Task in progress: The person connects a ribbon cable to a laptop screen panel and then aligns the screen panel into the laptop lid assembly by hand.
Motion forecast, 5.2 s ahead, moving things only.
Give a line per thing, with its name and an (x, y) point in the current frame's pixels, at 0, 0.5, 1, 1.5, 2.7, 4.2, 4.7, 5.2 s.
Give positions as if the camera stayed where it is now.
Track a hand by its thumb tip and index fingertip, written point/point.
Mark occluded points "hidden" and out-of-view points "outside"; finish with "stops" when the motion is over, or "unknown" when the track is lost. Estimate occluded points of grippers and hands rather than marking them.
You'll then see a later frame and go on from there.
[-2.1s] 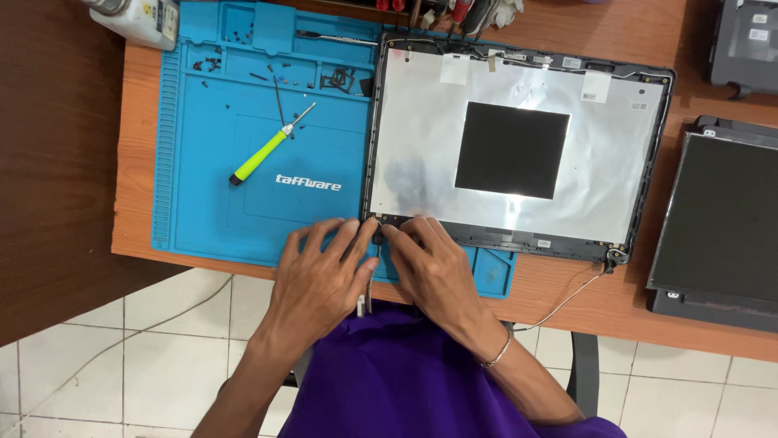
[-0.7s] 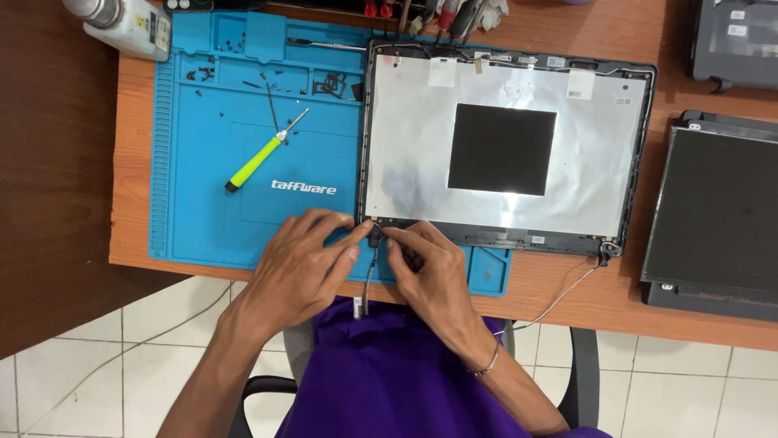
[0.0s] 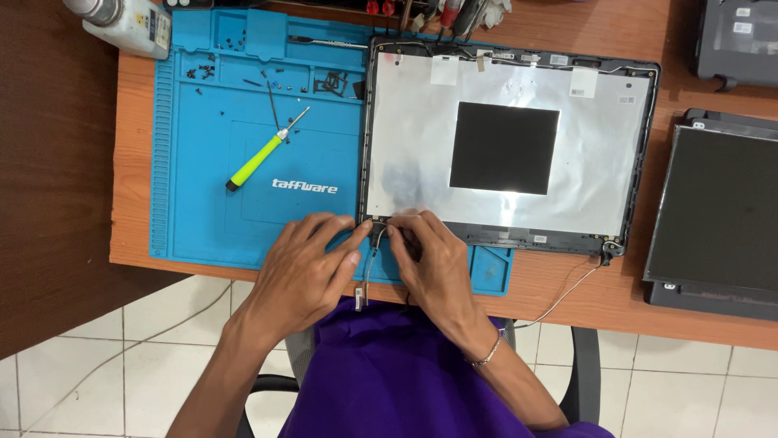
silver display cable with connector: (370, 265) (372, 253) (370, 248) (358, 265) (352, 260) (371, 248) (379, 241) (383, 240)
thin black wire: (406, 299) (406, 301) (397, 299) (389, 297) hidden hidden (399, 293) (393, 294)
left hand: (355, 255)/(365, 223) (365, 263)/(367, 224) (364, 255)/(366, 219) (357, 254)/(361, 222) (342, 236)/(355, 218) (362, 257)/(365, 227) (378, 274)/(369, 229) (379, 277)/(370, 226)
right hand: (391, 230)/(394, 221) (389, 233)/(392, 223) (383, 242)/(385, 228) (385, 252)/(378, 227) (393, 254)/(377, 223) (390, 241)/(393, 236) (394, 232)/(399, 236) (393, 241)/(397, 243)

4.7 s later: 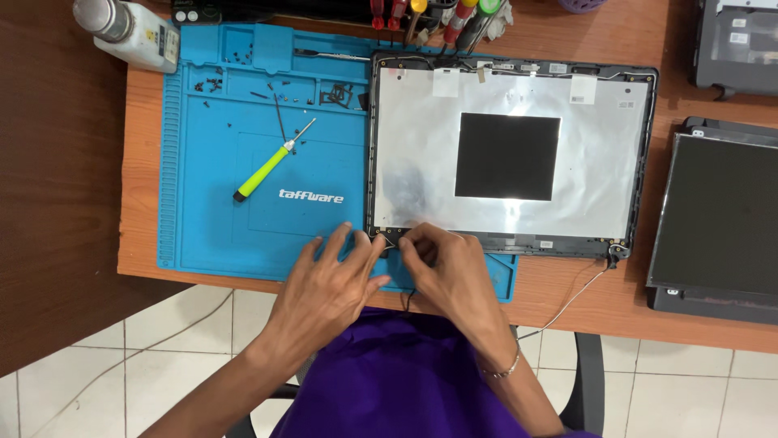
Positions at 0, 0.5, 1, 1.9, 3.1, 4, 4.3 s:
thin black wire: (407, 299) (401, 300) (421, 301) (426, 304) (422, 308) (416, 300) (413, 301)

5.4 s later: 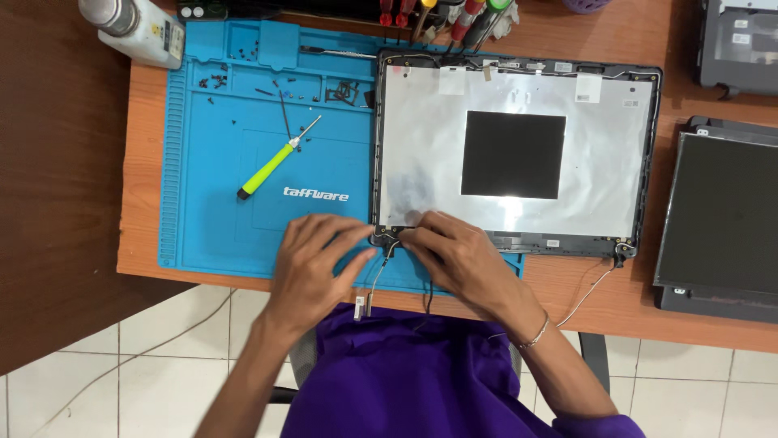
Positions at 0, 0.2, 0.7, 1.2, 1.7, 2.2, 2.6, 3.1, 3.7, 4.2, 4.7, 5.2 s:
silver display cable with connector: (381, 268) (376, 268) (372, 264) (373, 260) (373, 263) (375, 260) (373, 251) (372, 252) (370, 254) (386, 267) (387, 259) (394, 252)
thin black wire: (430, 296) (430, 299) (428, 297) (425, 296) (428, 297) (422, 298) (415, 295) (416, 296) (418, 294) (419, 293) (422, 284) (426, 277)
left hand: (374, 253)/(370, 227) (376, 249)/(367, 224) (374, 244)/(374, 229) (361, 245)/(373, 227) (370, 246)/(376, 229) (356, 248)/(377, 227) (358, 248)/(372, 227) (359, 247)/(371, 225) stops
right hand: (409, 249)/(405, 237) (409, 256)/(397, 240) (407, 249)/(392, 238) (405, 249)/(394, 235) (410, 254)/(391, 231) (407, 259)/(392, 232) (402, 259)/(391, 231) (404, 257)/(389, 227) (409, 256)/(395, 229) (402, 247)/(398, 231) (407, 233)/(403, 222) (406, 221)/(400, 207)

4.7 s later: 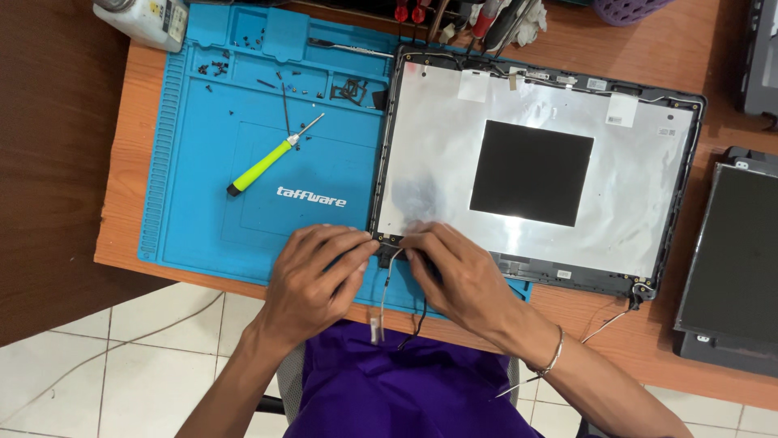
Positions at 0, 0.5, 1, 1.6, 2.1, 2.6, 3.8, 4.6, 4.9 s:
silver display cable with connector: (388, 282) (395, 275) (392, 296) (400, 283) (401, 277) (400, 279) (398, 301) stops
thin black wire: (423, 313) (428, 306) (439, 329) (435, 313) (433, 308) (432, 310) (416, 324) stops
right hand: (411, 256)/(408, 245) (411, 243)/(406, 229) (415, 275)/(407, 265) (416, 255)/(411, 244) (416, 251)/(410, 236) (414, 253)/(409, 239) (402, 284)/(392, 255) (410, 283)/(391, 250) (415, 289)/(390, 254)

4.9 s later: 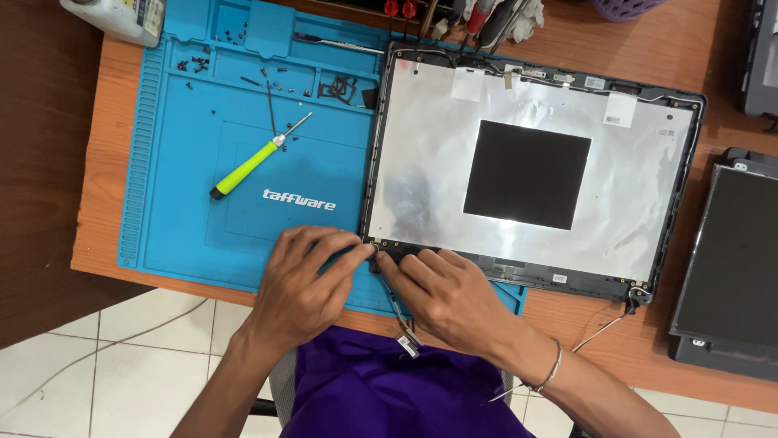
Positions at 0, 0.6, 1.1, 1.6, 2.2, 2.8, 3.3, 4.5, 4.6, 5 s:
silver display cable with connector: (395, 304) (394, 290) (397, 290) (392, 291) (391, 291) (398, 291) (394, 286) (386, 285) stops
right hand: (411, 289)/(385, 254) (416, 273)/(404, 247) (417, 275)/(402, 247) (411, 280)/(395, 252) (408, 272)/(398, 251) (415, 274)/(405, 253) (405, 259)/(401, 244) stops

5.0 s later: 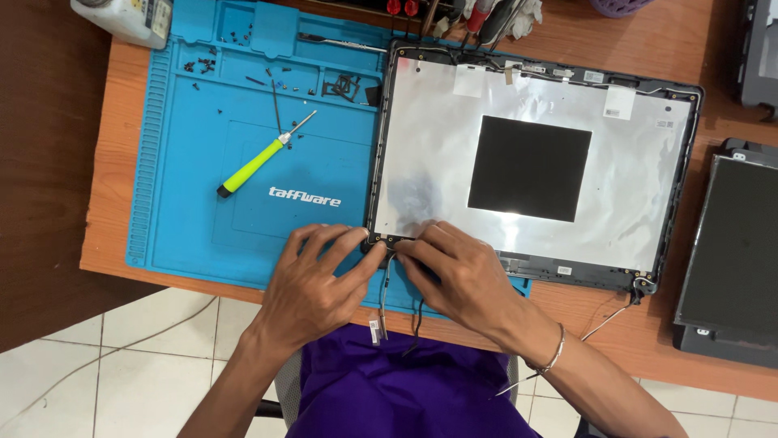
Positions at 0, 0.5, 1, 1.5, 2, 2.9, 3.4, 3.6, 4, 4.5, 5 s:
thin black wire: (419, 315) (424, 312) (423, 311) (427, 309) (445, 313) (455, 317) (452, 330) (450, 335) stops
right hand: (405, 259)/(403, 245) (408, 251)/(408, 238) (406, 249)/(407, 237) (413, 249)/(410, 237) (426, 257)/(422, 242) (430, 272)/(420, 253) (433, 282)/(416, 246) (437, 291)/(406, 248) (439, 283)/(408, 248) (437, 289)/(396, 247) (424, 284)/(403, 249)

